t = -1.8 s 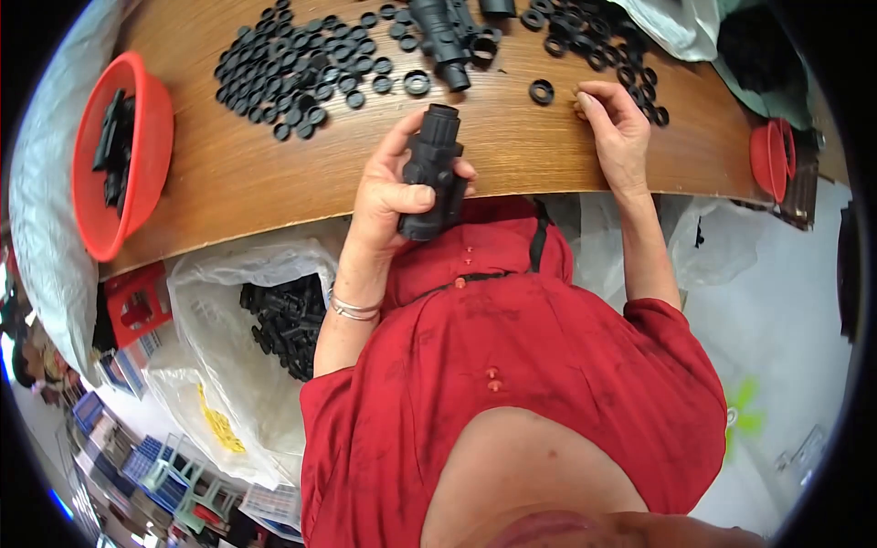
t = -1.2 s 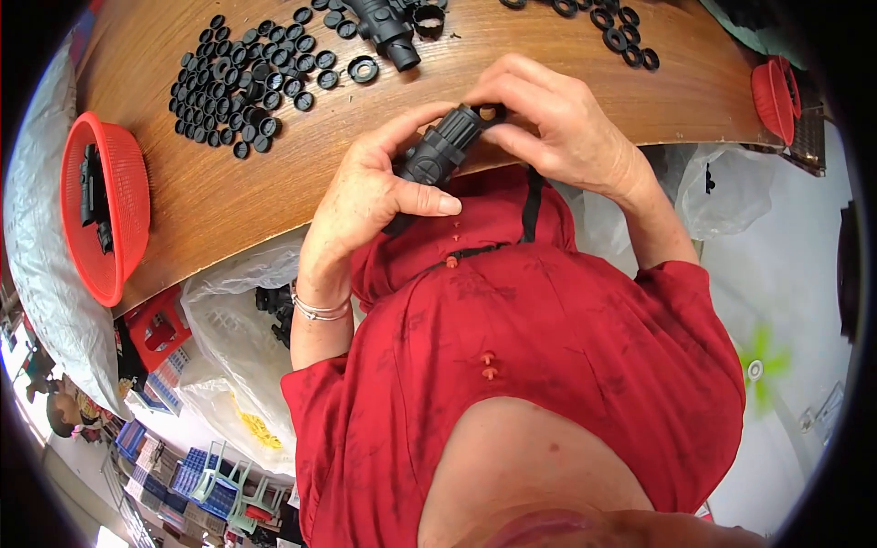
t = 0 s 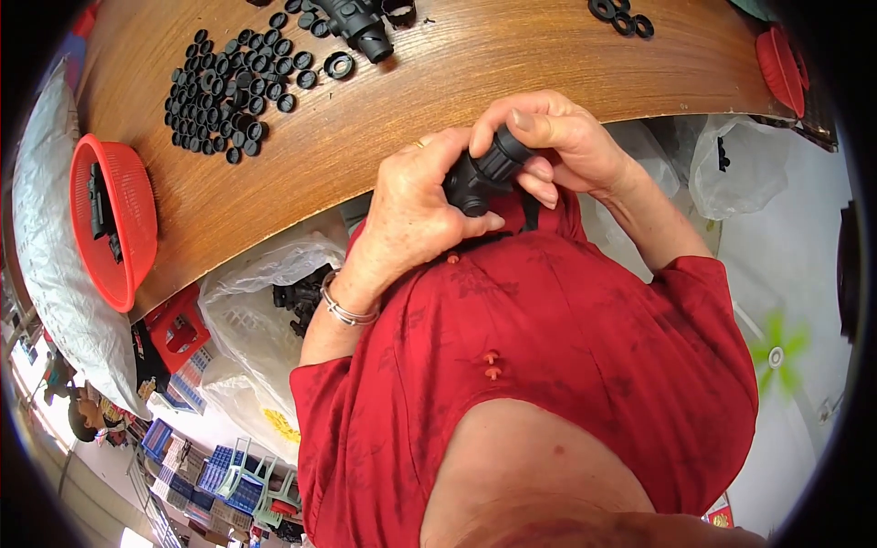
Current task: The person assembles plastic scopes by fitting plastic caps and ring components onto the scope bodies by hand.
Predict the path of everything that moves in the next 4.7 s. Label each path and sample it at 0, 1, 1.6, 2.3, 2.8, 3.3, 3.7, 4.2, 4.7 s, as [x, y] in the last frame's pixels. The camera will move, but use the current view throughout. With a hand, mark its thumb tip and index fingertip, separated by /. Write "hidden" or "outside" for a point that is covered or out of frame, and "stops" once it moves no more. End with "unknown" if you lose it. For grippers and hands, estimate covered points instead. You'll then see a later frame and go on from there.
black plastic scope body: [480, 175] [514, 89] [508, 44] [531, 29] [527, 42] [548, 25] [420, 98] [426, 120] [426, 108]
black plastic ring: hidden hidden hidden hidden hidden outside outside outside [504, 10]
left hand: [493, 223]/[485, 144] [456, 37]/[478, 77] [498, 81]/[479, 55] [594, 36]/outside [548, 21]/outside [467, 100]/[478, 102] [436, 110]/[424, 59] [460, 159]/[408, 48] [400, 111]/[411, 43]
right hand: [508, 111]/[474, 149] [498, 120]/[513, 52] [504, 57]/[530, 14] [513, 54]/outside [508, 44]/outside [528, 36]/outside [463, 182]/[470, 133] outside [516, 22]/[516, 11]

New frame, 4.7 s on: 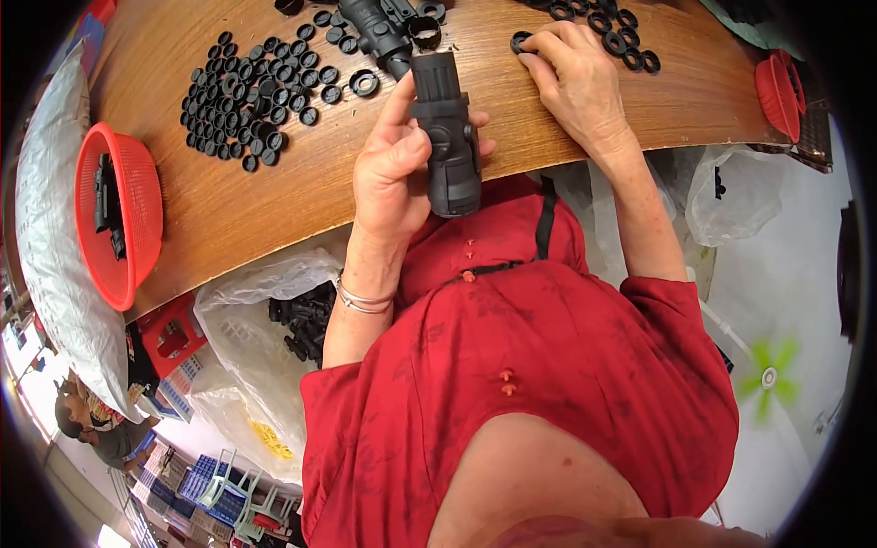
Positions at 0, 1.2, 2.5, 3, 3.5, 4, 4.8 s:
black plastic scope body: [447, 134] [308, 170] [284, 157] [347, 93] [379, 107] [389, 113] [357, 124]
black slanted lens hood: outside outside outside outside outside [449, 49] [422, 50]
left hand: [425, 136]/[435, 70] [261, 171]/[291, 132] [329, 161]/[277, 107] [337, 110]/[325, 35] [440, 166]/[404, 67] [445, 173]/[424, 56] [369, 142]/[390, 67]
right hand: [532, 54]/[533, 44] [345, 88]/[340, 83] [367, 237]/[352, 160] [403, 167]/[402, 90] outside [469, 13]/[443, 14] [457, 60]/[457, 57]

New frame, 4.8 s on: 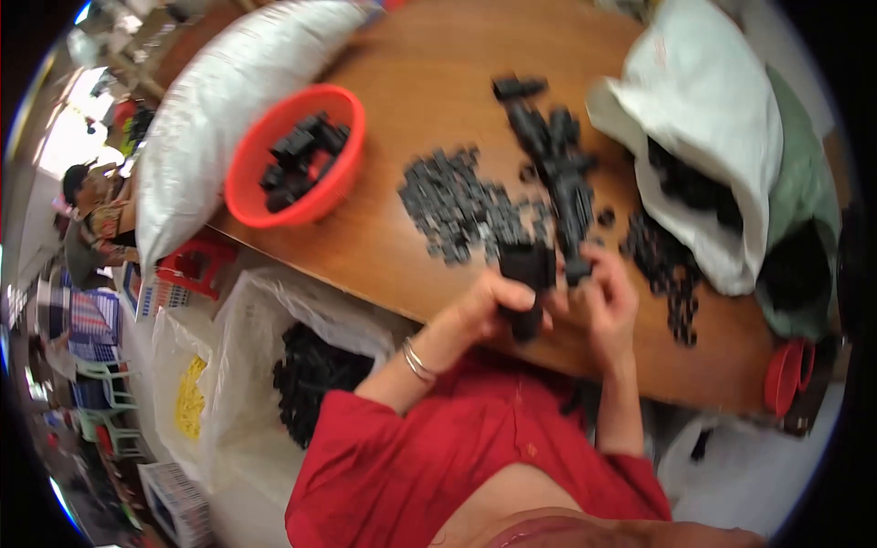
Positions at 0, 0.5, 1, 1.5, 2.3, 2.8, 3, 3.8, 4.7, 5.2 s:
black plastic scope body: [525, 285] [531, 307] [542, 298] [538, 300] [543, 381] [537, 382] [537, 392] [524, 397] [416, 356] hidden
black slanted lens hood: [578, 267] [556, 285] [572, 281] [560, 292] [587, 349] [569, 348] [570, 357] [552, 364] [419, 319] hidden
left hand: [531, 302]/[558, 266] [553, 345]/[548, 312] [562, 341]/[557, 295] [554, 340]/[557, 299] [562, 365]/[563, 359] [556, 356]/[555, 360] [556, 361]/[554, 370] [545, 372]/[544, 370] [409, 327]/[418, 326] [277, 366]/[279, 367]
right hand: [591, 285]/[591, 283] [576, 295]/[573, 296] [583, 299]/[582, 294] [577, 305]/[571, 288] [604, 367]/[580, 344] [564, 366]/[537, 359] [564, 376]/[539, 369] [543, 383]/[519, 399] [539, 389]/[529, 382] [589, 290]/[594, 281]

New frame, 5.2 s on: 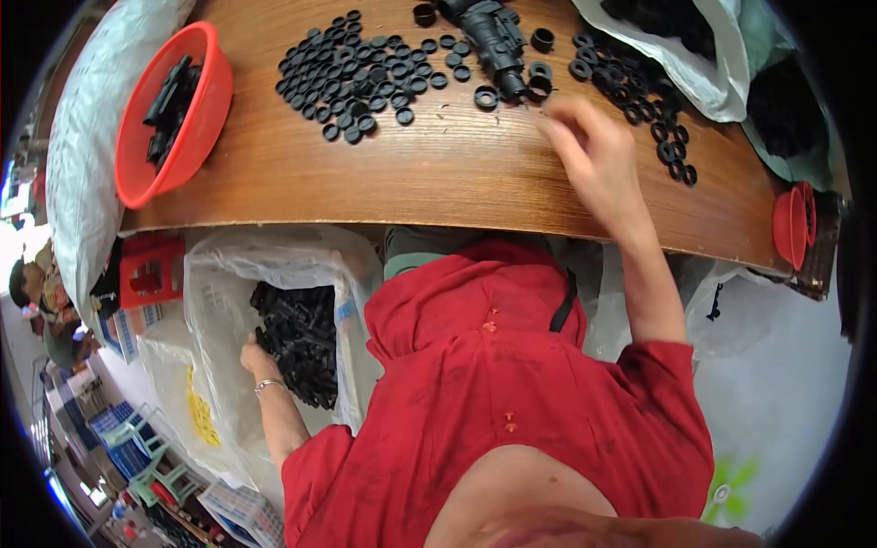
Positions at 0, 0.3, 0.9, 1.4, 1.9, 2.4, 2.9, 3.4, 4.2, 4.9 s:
black plastic scope body: [496, 44] [490, 43] [507, 212] [501, 182] [503, 185] [510, 194] [499, 209] [504, 215] [522, 234] [636, 138]
black plastic ring: [597, 135] [597, 135] [597, 135] [597, 135] [597, 135] [597, 135] [597, 135] [597, 135] [582, 149] hidden
black ribbed sleeve: [543, 40] [543, 40] [543, 40] [532, 43] [544, 158] [549, 154] [554, 154] [543, 182] [533, 184] [582, 149]
left hand: [251, 334]/[255, 334] [327, 236]/[316, 227] [517, 275]/[520, 182] [530, 260]/[513, 166] [494, 213]/[517, 131] [526, 248]/[526, 155] [498, 229]/[505, 161] [503, 262]/[504, 168] [542, 246]/[525, 178] [581, 169]/[577, 135]
right hand: [551, 129]/[555, 120] [519, 87]/[541, 77] [546, 181]/[542, 177] [547, 49]/[550, 35] [558, 177]/[541, 133] [555, 158]/[553, 140] [566, 165]/[550, 130] [546, 191]/[527, 157] [588, 174]/[603, 156] [631, 143]/[660, 109]

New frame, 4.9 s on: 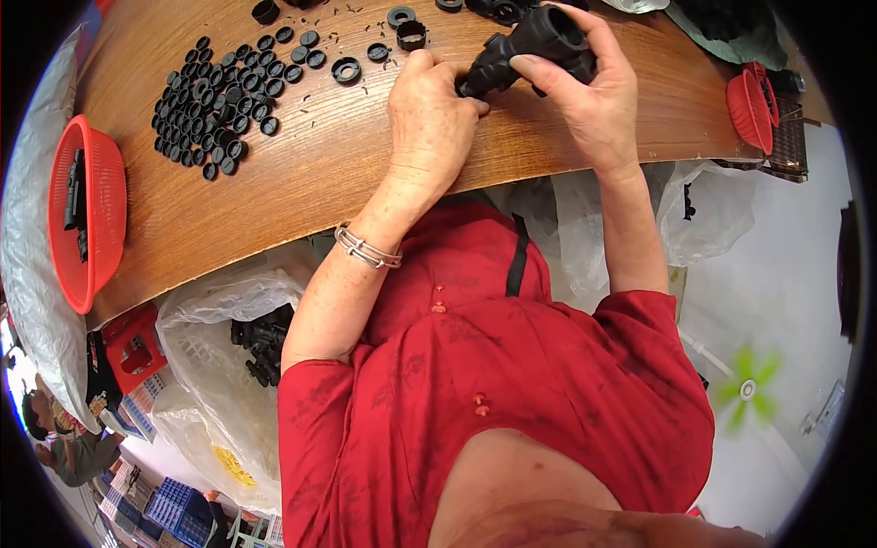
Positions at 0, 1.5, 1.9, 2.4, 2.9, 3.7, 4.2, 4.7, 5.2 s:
black plastic scope body: [532, 52] [520, 43] [495, 83] [411, 120] [319, 192] [334, 178] [317, 174] [303, 180] [408, 199]
black ribbed sleeve: [473, 85] hidden [426, 121] [305, 149] [258, 152] [281, 139] [275, 149] [246, 151] [308, 215]
small black plastic cap: [378, 52] [378, 52] [378, 52] [378, 52] [382, 51] [349, 183] [323, 202] hidden hidden
left hand: [484, 106]/[468, 71] [556, 101]/outside [445, 144]/[416, 92] [324, 149]/[389, 127] [305, 192]/[334, 143] [318, 168]/[306, 116] [382, 214]/[322, 139] [335, 191]/[294, 135] [391, 254]/[394, 138]
right hand: [525, 60]/[552, 10] [520, 61]/[522, 10] [488, 114]/[494, 49] [419, 162]/[442, 75] [395, 41]/[383, 33] [364, 191]/[366, 174] [385, 181]/[360, 181] [360, 215]/[346, 187] [454, 216]/[413, 176]

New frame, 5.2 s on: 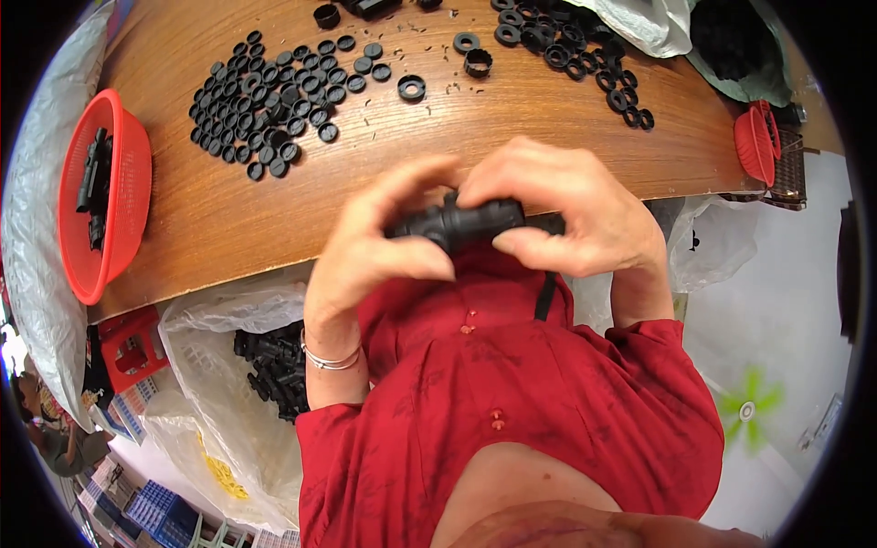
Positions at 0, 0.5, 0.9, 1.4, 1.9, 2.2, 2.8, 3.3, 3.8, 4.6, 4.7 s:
black plastic scope body: [473, 223] [417, 167] [403, 187] [442, 165] [487, 219] [483, 198] [492, 209] [507, 229] [485, 282] [483, 272] [471, 279]
black ribbed sleeve: [406, 229] hidden hidden hidden hidden hidden hidden hidden [479, 330] [476, 317] [461, 327]
black slanted lens hood: hidden hidden outside [517, 31] [546, 144] [535, 184] [536, 194] [548, 226] [497, 224] [498, 212] [488, 223]
left hand: [455, 275]/[453, 163] [444, 230]/[435, 140] [411, 227]/[425, 141] [479, 234]/[457, 113] [523, 282]/[515, 146] [528, 243]/[495, 142] [523, 251]/[500, 171] [532, 276]/[517, 200] [488, 262]/[489, 253] [470, 226]/[474, 228] [460, 233]/[471, 230]
right hand: [516, 242]/[483, 201] [471, 23]/[467, 18] outside [512, 58]/[505, 4] [561, 171]/[545, 87] [521, 245]/[547, 175] [543, 221]/[552, 211] [556, 252]/[562, 242] [528, 257]/[497, 267] [506, 240]/[477, 267] [500, 253]/[475, 276]

